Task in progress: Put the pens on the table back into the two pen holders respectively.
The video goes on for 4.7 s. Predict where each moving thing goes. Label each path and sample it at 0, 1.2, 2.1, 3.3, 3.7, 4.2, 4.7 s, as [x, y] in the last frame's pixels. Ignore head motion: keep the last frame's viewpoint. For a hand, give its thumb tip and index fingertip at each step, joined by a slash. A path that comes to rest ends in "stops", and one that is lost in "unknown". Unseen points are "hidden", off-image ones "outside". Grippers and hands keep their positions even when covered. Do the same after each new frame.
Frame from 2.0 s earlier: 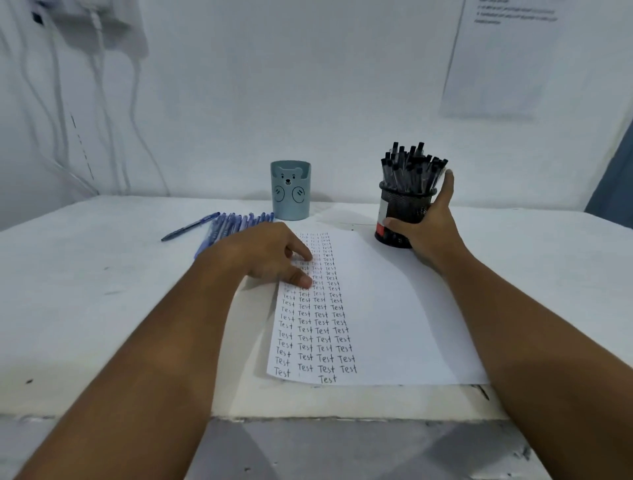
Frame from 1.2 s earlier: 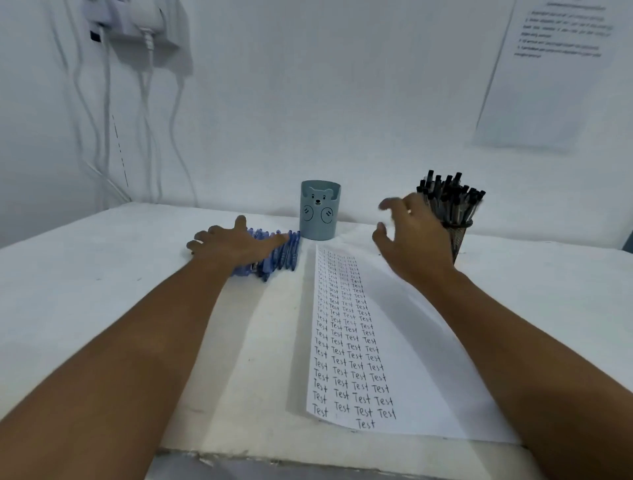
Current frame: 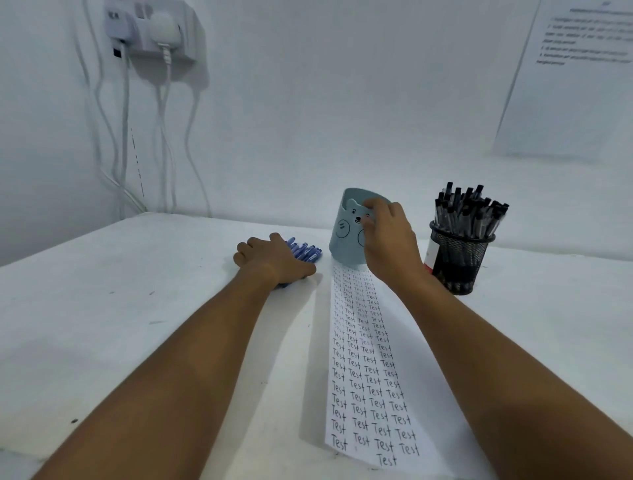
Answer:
teal bear pen holder: [356, 228] [355, 241] [356, 241] [356, 240] [366, 240] [360, 240] [343, 242]
bunch of blue pens: [294, 260] [295, 263] [303, 260] [307, 245] [314, 251] [294, 247] [279, 194]
left hand: [312, 266]/[275, 248] [304, 278]/[288, 268] [303, 271]/[296, 260] [313, 262]/[307, 252] [313, 271]/[307, 255] [302, 261]/[287, 242] [292, 203]/[279, 193]
right hand: [370, 218]/[367, 204] [343, 249]/[386, 198] [346, 254]/[389, 208] [351, 258]/[380, 206] [359, 254]/[384, 213] [355, 254]/[393, 207] [332, 260]/[362, 218]

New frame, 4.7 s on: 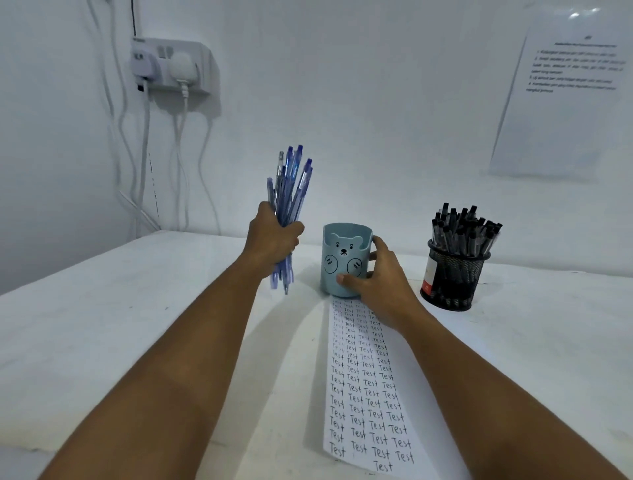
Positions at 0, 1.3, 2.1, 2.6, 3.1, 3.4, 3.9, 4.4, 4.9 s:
teal bear pen holder: [345, 260] [318, 270] stops
bunch of blue pens: [286, 216] [318, 201] [328, 216] [331, 226] [325, 236] stops
clear pen with dark refill: hidden hidden hidden hidden [268, 325] [268, 325] [268, 325] [250, 292] [261, 187]
left hand: [298, 224]/[286, 214] [329, 216]/[319, 195] [333, 229]/[333, 215] [345, 240]/[340, 217] [348, 225]/[336, 208] [313, 199]/[311, 203] [296, 286]/[282, 289] [275, 279]/[276, 284] [253, 177]/[254, 179]
right hand: [335, 277]/[363, 237] [316, 288]/[333, 243] [317, 288]/[334, 241] [359, 183]/[365, 171] [349, 190]/[342, 183] [358, 203]/[353, 196] [359, 232]/[349, 229] [339, 269]/[339, 244] [318, 287]/[334, 243]

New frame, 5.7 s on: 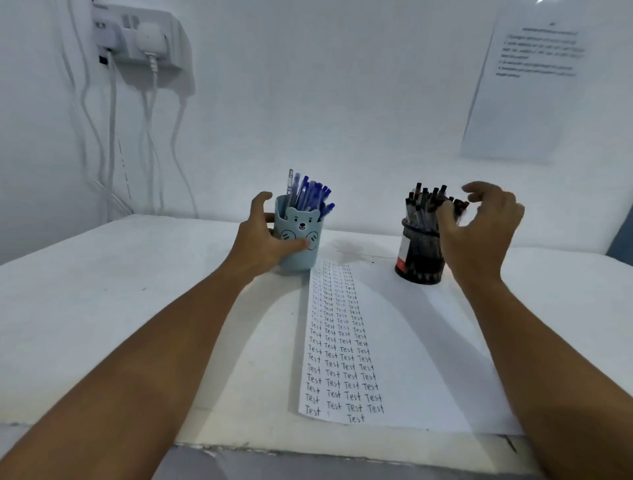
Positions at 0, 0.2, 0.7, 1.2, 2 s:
teal bear pen holder: [298, 235] [313, 227] [327, 239] stops
bunch of blue pens: [307, 202] [313, 193] [328, 210] stops
clear pen with dark refill: [289, 202] [293, 197] [311, 210] [314, 212] [316, 212]
left hand: [310, 241]/[276, 194] [325, 227]/[283, 187] [338, 246]/[299, 203] [335, 248]/[300, 206] [335, 256]/[306, 215]
right hand: [449, 206]/[463, 191] [420, 244]/[475, 212] [412, 254]/[458, 216] [414, 255]/[459, 212] [414, 263]/[450, 226]

